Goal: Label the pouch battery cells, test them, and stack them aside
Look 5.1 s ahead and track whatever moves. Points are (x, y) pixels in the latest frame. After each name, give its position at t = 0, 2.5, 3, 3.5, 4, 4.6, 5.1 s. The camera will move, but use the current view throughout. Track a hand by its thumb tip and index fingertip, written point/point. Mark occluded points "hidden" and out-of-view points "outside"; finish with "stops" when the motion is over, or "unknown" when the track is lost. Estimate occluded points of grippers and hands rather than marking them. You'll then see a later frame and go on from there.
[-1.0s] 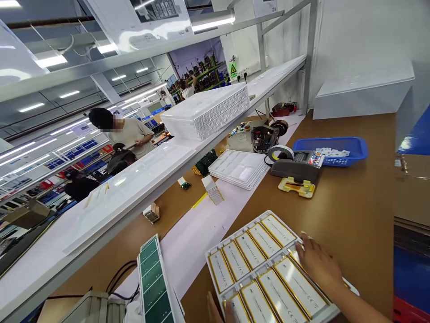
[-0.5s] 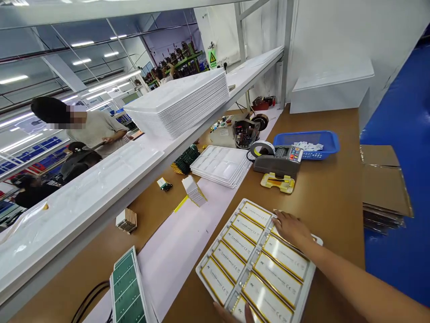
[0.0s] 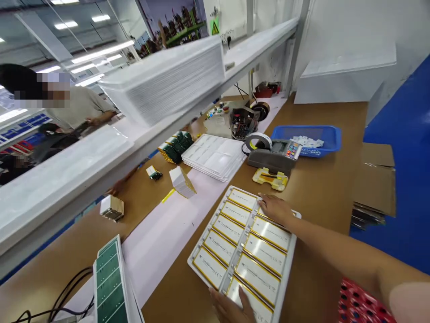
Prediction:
white plastic battery tray: (242, 253) (261, 234) (270, 235) (269, 234) (259, 234) (266, 245) (266, 238)
yellow plastic battery jig: (270, 179) (270, 179) (270, 179) (261, 176) (261, 175) (240, 190) (228, 284)
thin black pick tool: (269, 175) (269, 175) (269, 175) hidden hidden (249, 189) (228, 287)
left hand: (235, 286)/(210, 289) (264, 296)/(252, 303) (272, 289)/(260, 300) (257, 283)/(248, 287) (224, 272)/(215, 266) (235, 285)/(225, 278) unknown
right hand: (259, 199)/(259, 193) (275, 205)/(259, 194) (284, 201)/(268, 193) (286, 188)/(276, 183) (278, 191)/(272, 186) (271, 218)/(260, 211) (252, 306)/(239, 299)

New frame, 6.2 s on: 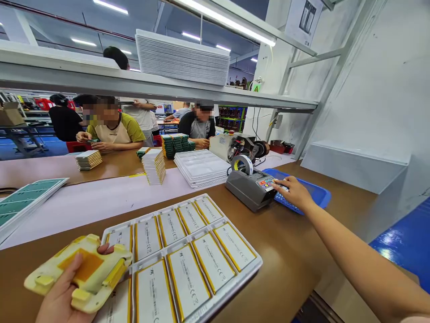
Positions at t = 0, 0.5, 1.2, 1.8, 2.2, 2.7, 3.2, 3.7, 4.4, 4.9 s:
yellow plastic battery jig: (81, 268) (82, 266) (87, 267) (87, 264) (87, 264) (86, 264) (91, 266) (91, 264) (87, 263) (94, 265)
thin black pick tool: (282, 187) (300, 202) (287, 198) (273, 194) (284, 185) (281, 213) (265, 209) (246, 203) (290, 198) hidden
adhesive tape strip: hidden (275, 197) (236, 236) (231, 238) stops
adhesive tape strip: hidden hidden hidden hidden hidden (273, 198) (214, 261) stops
adhesive tape strip: hidden hidden hidden hidden hidden hidden hidden hidden (277, 197) (225, 246)
left hand: (88, 259)/(96, 245) (97, 259)/(104, 245) (97, 257)/(106, 243) (101, 257)/(108, 240) unknown
right hand: (273, 185)/(273, 182) (283, 190)/(281, 198) (239, 251)/(234, 236) (268, 193)/(262, 189) (277, 182)/(275, 180) (279, 193)/(283, 204) (215, 279)/(211, 261) (241, 204)/(236, 201) (280, 192)/(278, 193) (223, 240)/(227, 237)

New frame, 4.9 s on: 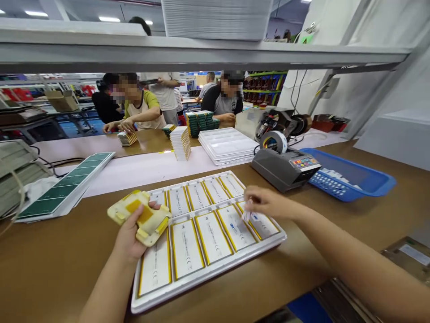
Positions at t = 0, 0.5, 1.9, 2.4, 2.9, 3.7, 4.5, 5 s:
yellow plastic battery jig: (139, 214) (138, 216) (133, 216) (134, 222) (136, 220) (136, 213) (121, 225) (125, 226)
thin black pick tool: hidden hidden (334, 184) (182, 234) (211, 196) (318, 168) (175, 240) (158, 241)
adhesive tape strip: (247, 212) (210, 234) (210, 246) stops
adhesive tape strip: hidden hidden (307, 177) (186, 241) (185, 255) stops
adhesive tape strip: hidden hidden hidden hidden hidden (307, 176) (169, 258) (158, 256)
left hand: (146, 209)/(150, 204) (146, 210)/(149, 204) (145, 211)/(148, 205) (138, 212)/(144, 210) (140, 211)/(147, 208) (143, 209)/(148, 199) (120, 215)/(129, 210) (120, 216)/(130, 212)
right hand: (245, 208)/(248, 207) (209, 243)/(204, 217) (311, 169)/(316, 182) (180, 267)/(181, 241) (204, 198)/(202, 199) (318, 172)/(311, 162) (168, 255)/(172, 250) (153, 270)/(156, 244)

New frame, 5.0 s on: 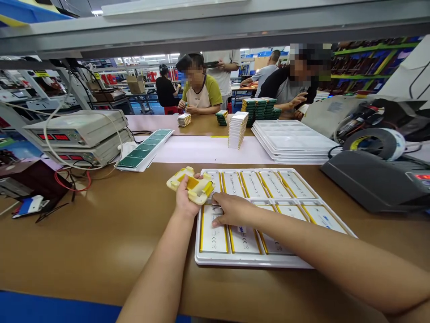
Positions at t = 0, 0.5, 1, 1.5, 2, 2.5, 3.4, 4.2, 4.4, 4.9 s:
thin black pick tool: (216, 206) (218, 204) (221, 209) (222, 208) (231, 205) (244, 198) (273, 199) (275, 204) (286, 210) (303, 201)
white tape backing papers: hidden hidden hidden hidden (226, 220) (243, 214) (270, 216) (275, 220) (298, 241) (303, 222)
left hand: (188, 176)/(196, 175) (187, 176)/(195, 175) (190, 176)/(197, 174) (190, 174)/(198, 173) (191, 174)/(199, 174) (191, 174)/(198, 173) (192, 173)/(199, 172) (193, 172)/(200, 170) stops
right hand: (212, 228)/(212, 208) (218, 202)/(224, 209) (218, 209)/(219, 209) (219, 212)/(222, 211) (226, 220)/(230, 214) (243, 213)/(245, 207) (271, 216)/(272, 211) (273, 220)/(275, 214) (292, 231)/(289, 225) (299, 217)/(300, 212)

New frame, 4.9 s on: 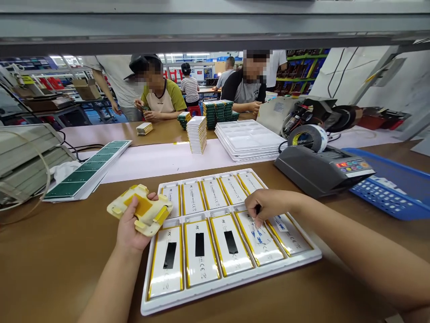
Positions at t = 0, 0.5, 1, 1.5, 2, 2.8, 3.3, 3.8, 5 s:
yellow plastic battery jig: (140, 208) (140, 206) (141, 205) (138, 203) (138, 202) (154, 209) (151, 220) (153, 222) (152, 228)
thin black pick tool: (257, 209) (277, 195) (279, 196) hidden hidden hidden hidden hidden hidden
silver pouch battery with yellow edges: (289, 233) (289, 233) (289, 233) (289, 233) (289, 233) (285, 229) (191, 202) (150, 214) (145, 220)
adhesive tape strip: (281, 223) (281, 223) (281, 223) (281, 223) (281, 223) (277, 220) (191, 192) (152, 207) (149, 212)
white tape backing papers: (259, 232) (276, 215) (276, 215) (354, 227) hidden hidden hidden hidden hidden
left hand: (139, 198)/(150, 192) (140, 198)/(149, 191) (140, 198)/(150, 189) (142, 198)/(149, 188) (141, 196)/(148, 187) (157, 205)/(161, 195) (130, 206)/(158, 198) (123, 205)/(159, 194) (125, 207)/(155, 197)
right hand: (255, 229)/(257, 222) (275, 211)/(278, 207) (276, 212)/(277, 207) (342, 210)/(335, 204) unknown

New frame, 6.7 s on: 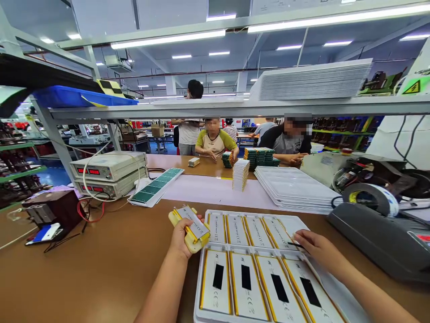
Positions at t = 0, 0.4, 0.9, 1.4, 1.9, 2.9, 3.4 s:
yellow plastic battery jig: (188, 230) (177, 223) (171, 226) (170, 227) (172, 224) (206, 215) (208, 213)
thin black pick tool: (296, 244) (299, 247) (300, 250) (300, 253) (303, 251) (332, 266) hidden
left hand: (194, 221)/(195, 212) (180, 213)/(179, 213) (180, 230)/(172, 218) (183, 227)/(173, 220) (184, 223)/(174, 217) (204, 208)/(207, 203) (204, 208)/(209, 201)
right hand: (292, 235)/(297, 245) (296, 236)/(300, 246) (298, 241)/(301, 250) (299, 243)/(302, 253) (301, 242)/(303, 250) (340, 263)/(334, 262) (316, 257)/(327, 272)

